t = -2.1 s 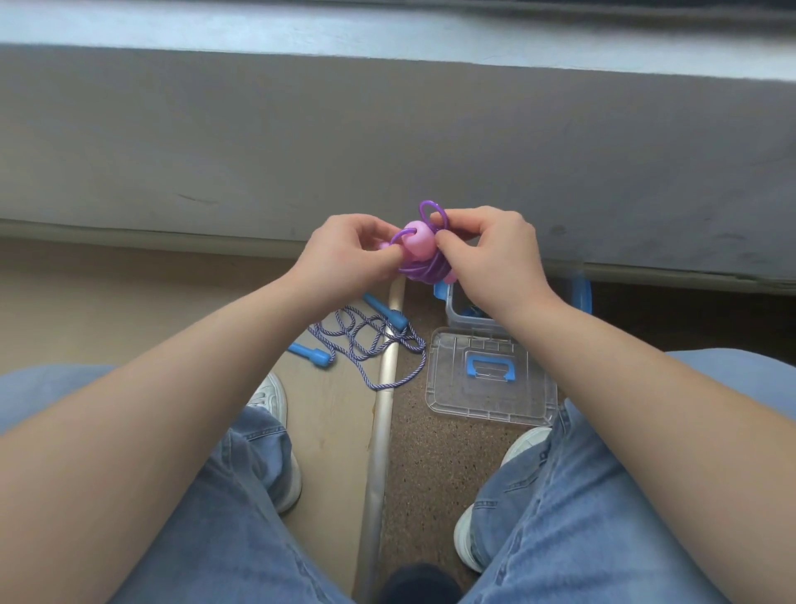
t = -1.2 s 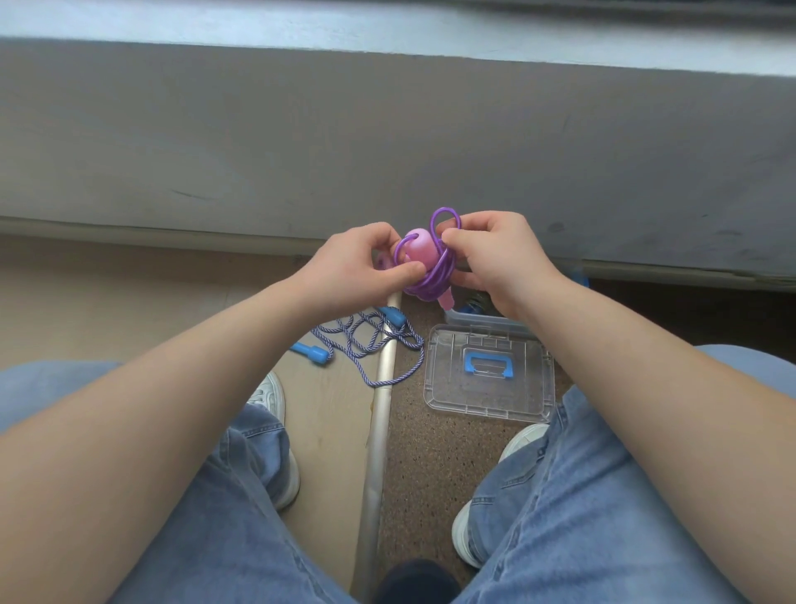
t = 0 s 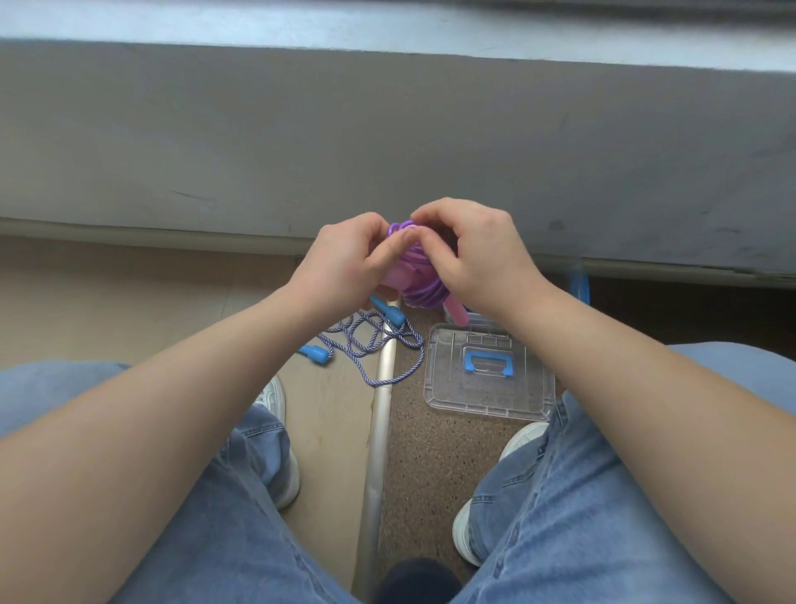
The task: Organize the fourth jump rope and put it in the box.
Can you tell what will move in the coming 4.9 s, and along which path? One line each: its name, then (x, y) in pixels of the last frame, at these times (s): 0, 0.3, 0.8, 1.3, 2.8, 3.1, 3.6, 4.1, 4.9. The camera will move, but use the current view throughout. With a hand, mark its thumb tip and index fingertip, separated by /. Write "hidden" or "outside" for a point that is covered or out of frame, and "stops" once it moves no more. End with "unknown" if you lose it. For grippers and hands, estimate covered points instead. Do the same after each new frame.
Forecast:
purple jump rope with pink handles: (419, 273) (414, 276) (402, 272) (418, 260) (373, 310) (412, 310) (408, 349) (445, 312) (485, 278)
left hand: (414, 226)/(388, 252) (403, 220)/(380, 258) (381, 204)/(366, 257) (377, 227)/(397, 246) (364, 235)/(370, 215) (385, 228)/(383, 218) (390, 239)/(393, 230) (407, 222)/(421, 204) (479, 278)/(461, 263)
right hand: (419, 225)/(417, 224) (412, 237)/(407, 225) (411, 248)/(402, 244) (419, 230)/(422, 227) (390, 312)/(399, 277) (380, 306)/(392, 267) (378, 368)/(383, 330) (405, 284)/(410, 278) (503, 246)/(498, 254)

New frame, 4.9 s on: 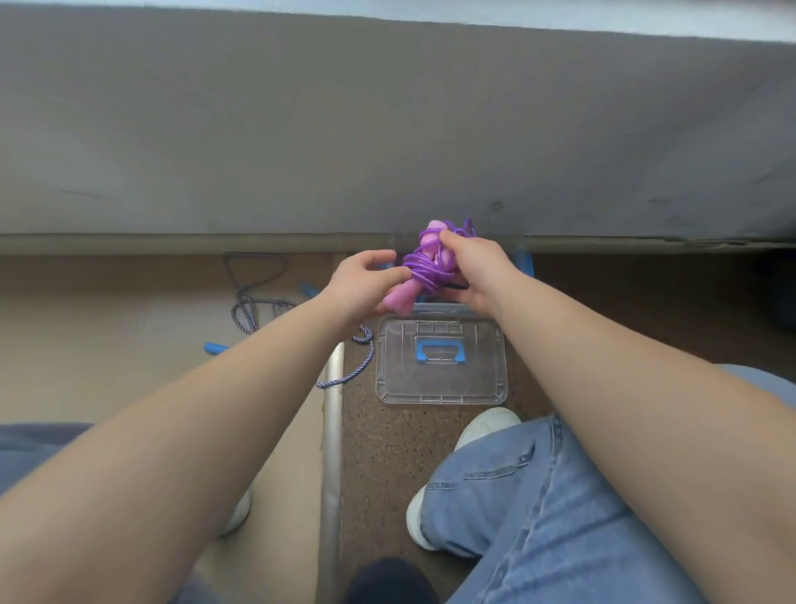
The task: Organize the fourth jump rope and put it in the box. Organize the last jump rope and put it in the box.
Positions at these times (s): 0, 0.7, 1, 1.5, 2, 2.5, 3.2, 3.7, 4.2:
purple jump rope with pink handles: (429, 265) (456, 270) (456, 270) (456, 270) (456, 270) (456, 270) hidden hidden hidden
striped jump rope with blue handles: (264, 309) (264, 309) (264, 309) (270, 311) (273, 311) (279, 327) (311, 278) (318, 240) (302, 253)
left hand: (413, 272)/(396, 255) (353, 305)/(358, 296) (316, 322)/(323, 316) (266, 357)/(277, 345) (278, 343)/(285, 339) (301, 277)/(305, 308) (315, 201)/(315, 210) (272, 134)/(274, 197) (234, 107)/(287, 168)
right hand: (437, 234)/(434, 242) (401, 298)/(398, 302) (371, 318)/(359, 323) (330, 312)/(339, 301) (321, 304)/(327, 293) (329, 300)/(302, 287) (330, 301)/(327, 302) (359, 280)/(345, 275) (347, 282)/(325, 285)

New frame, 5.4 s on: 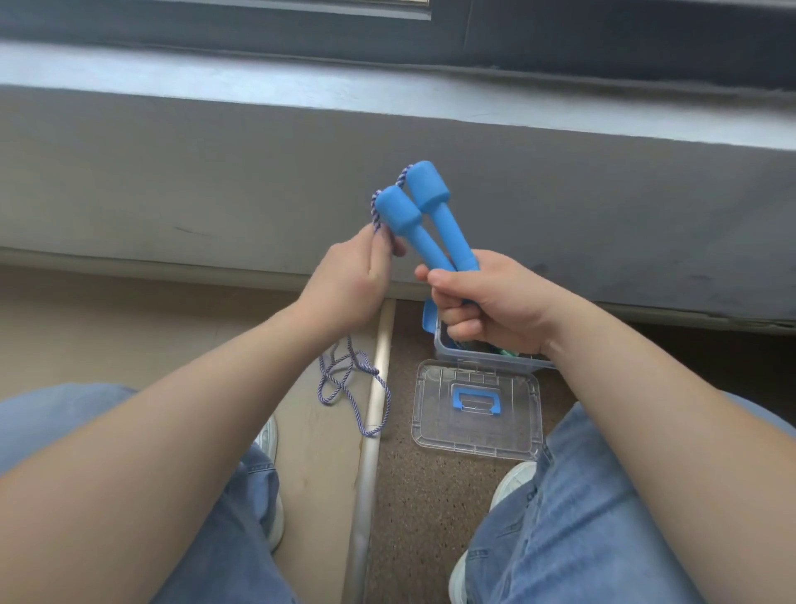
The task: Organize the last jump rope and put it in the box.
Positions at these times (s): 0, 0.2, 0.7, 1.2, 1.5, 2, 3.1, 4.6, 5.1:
striped jump rope with blue handles: (430, 233) (418, 247) (383, 336) (428, 237) (420, 298) (422, 240) (436, 271) (418, 308) (455, 252)
left hand: (388, 229)/(402, 255) (414, 300)/(395, 306) (410, 275)/(354, 282) (387, 260)/(380, 283) (415, 284)/(366, 291) (385, 261)/(384, 283) (434, 309)/(394, 313) (400, 262)/(377, 279) (423, 291)/(384, 313)
right hand: (427, 278)/(423, 277) (440, 284)/(445, 287) (427, 343)/(417, 340) (431, 280)/(432, 274) (434, 322)/(432, 314) (423, 286)/(437, 285) (465, 302)/(459, 287) (432, 361)/(445, 348) (463, 292)/(468, 283)

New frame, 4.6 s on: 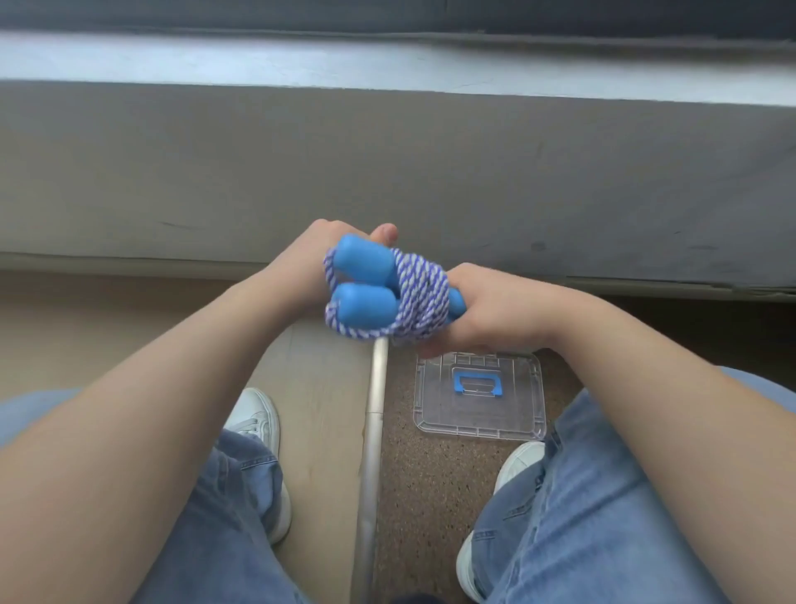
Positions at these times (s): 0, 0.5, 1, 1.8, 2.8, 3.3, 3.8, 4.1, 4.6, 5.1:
striped jump rope with blue handles: (408, 295) (446, 234) (394, 312) (395, 319) (403, 292) (413, 282) (412, 290) (409, 288) (415, 287) (418, 292)
left hand: (387, 248)/(364, 266) (413, 277)/(373, 302) (388, 227)/(342, 269) (411, 288)/(354, 273) (399, 228)/(385, 250) (397, 245)/(402, 226) (401, 246)/(396, 235) (395, 246)/(393, 243) (398, 261)/(406, 245) (398, 244)/(404, 231)
right hand: (424, 350)/(436, 336) (456, 276)/(461, 266) (408, 350)/(418, 341) (443, 328)/(431, 324) (405, 267)/(388, 242) (433, 242)/(419, 225) (427, 257)/(417, 237) (424, 254)/(413, 237) (429, 253)/(423, 247) (402, 315)/(392, 238)

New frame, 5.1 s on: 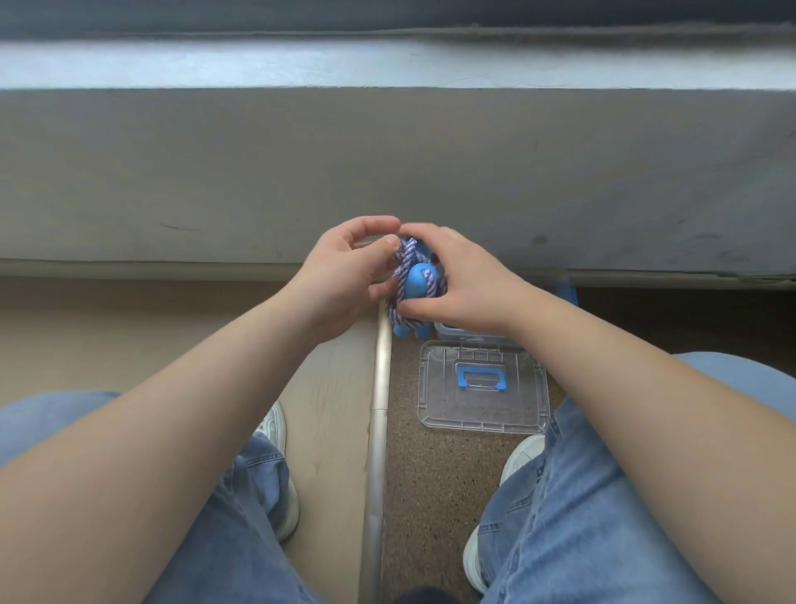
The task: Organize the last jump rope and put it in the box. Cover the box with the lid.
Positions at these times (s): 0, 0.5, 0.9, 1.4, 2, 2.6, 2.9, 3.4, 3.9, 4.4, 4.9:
striped jump rope with blue handles: (417, 288) (432, 300) (437, 306) (432, 290) (447, 285) (490, 299) (490, 303) (490, 322) stops
clear lid with blue handle: (483, 387) (483, 387) (483, 387) (483, 387) (483, 387) (483, 387) (483, 387) (483, 387) (481, 386) (470, 370) (489, 305)
left hand: (395, 240)/(401, 227) (422, 276)/(444, 244) (411, 281)/(435, 265) (424, 323)/(422, 280) (421, 297)/(415, 265) (471, 296)/(466, 279) (471, 299)/(466, 282) (432, 333)/(440, 328) (439, 370)/(420, 357) (416, 344)/(406, 343) (402, 294)/(416, 298)
right hand: (401, 311)/(389, 234) (436, 328)/(442, 288) (441, 333)/(448, 297) (415, 284)/(421, 245) (465, 262)/(461, 261) (511, 272)/(506, 282) (515, 275)/(511, 287) (528, 317)/(531, 336) (519, 381)/(545, 365) (527, 349)/(545, 350) (581, 311)/(569, 306)

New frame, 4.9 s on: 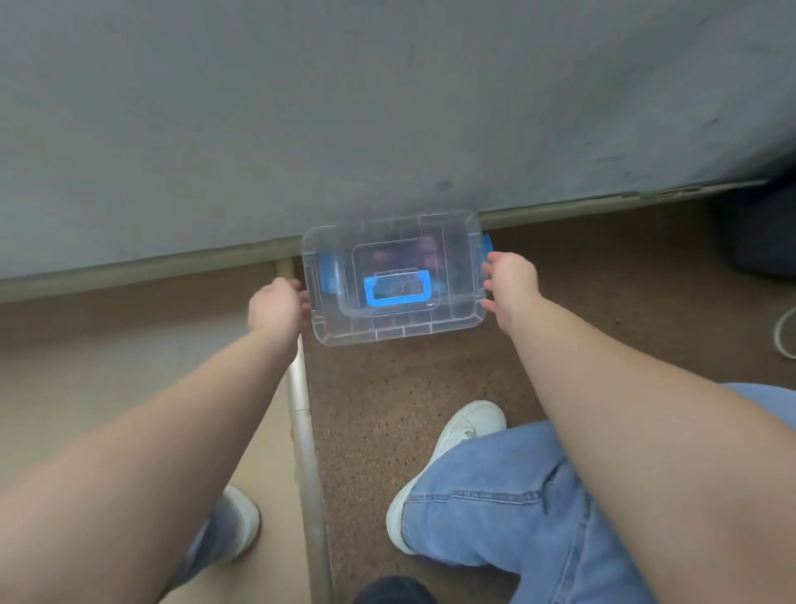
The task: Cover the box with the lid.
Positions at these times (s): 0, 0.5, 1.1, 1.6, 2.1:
purple jump rope with pink handles: (400, 255) (400, 255) (400, 255) (400, 255) (353, 250)
striped jump rope with blue handles: (398, 293) (398, 293) (398, 293) (398, 293) (355, 291)
clear lid with blue handle: (396, 278) (413, 260) (410, 263) (410, 263) (354, 265)
clear plastic box with blue latches: (404, 265) (404, 265) (404, 265) (409, 264) (354, 268)
left hand: (285, 286)/(305, 286) (334, 259)/(334, 253) (341, 260)/(317, 252) (346, 266)/(338, 265) (279, 270)/(280, 276)
right hand: (496, 268)/(483, 265) (484, 259)/(485, 239) (482, 252)/(497, 239) (481, 252)/(490, 236) (425, 254)/(430, 242)

